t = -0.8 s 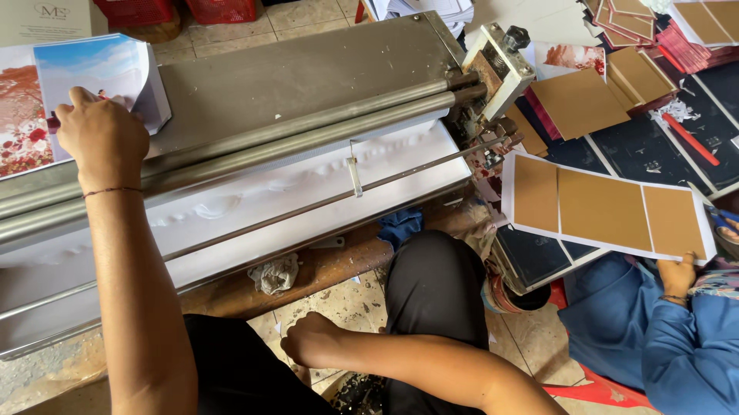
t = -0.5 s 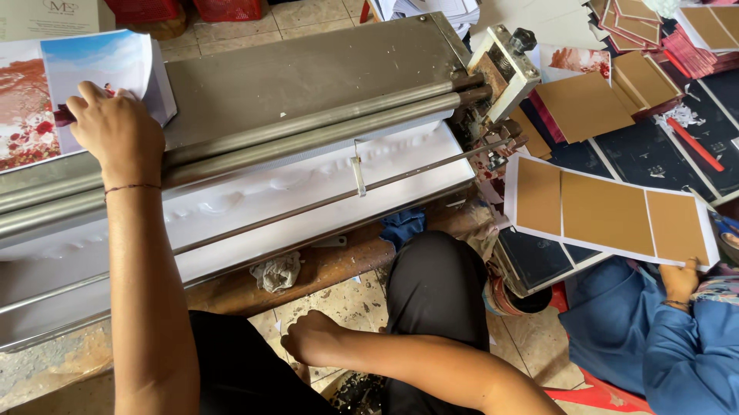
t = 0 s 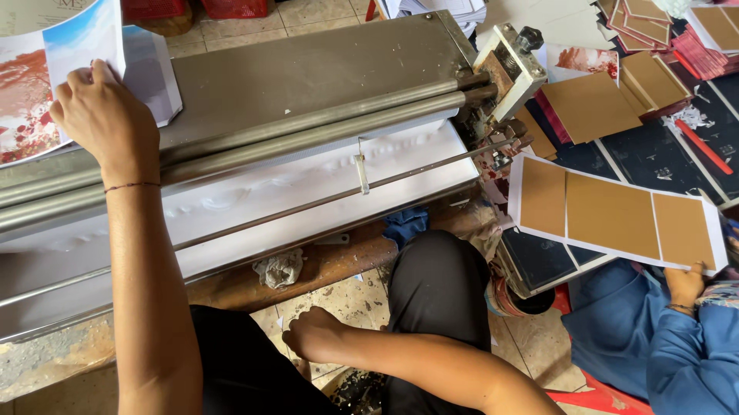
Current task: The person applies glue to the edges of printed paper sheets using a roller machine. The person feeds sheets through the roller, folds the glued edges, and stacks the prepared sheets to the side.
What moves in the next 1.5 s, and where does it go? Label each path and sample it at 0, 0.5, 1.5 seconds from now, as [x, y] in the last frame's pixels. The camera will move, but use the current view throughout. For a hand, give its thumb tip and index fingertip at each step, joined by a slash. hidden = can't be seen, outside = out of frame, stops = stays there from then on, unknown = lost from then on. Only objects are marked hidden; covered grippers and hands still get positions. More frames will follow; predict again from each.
printed paper sheet with red and blue picture: [50, 83] [37, 88] [35, 89]
left hand: [98, 90]/[109, 79] [85, 76]/[102, 75] [82, 68]/[97, 69]

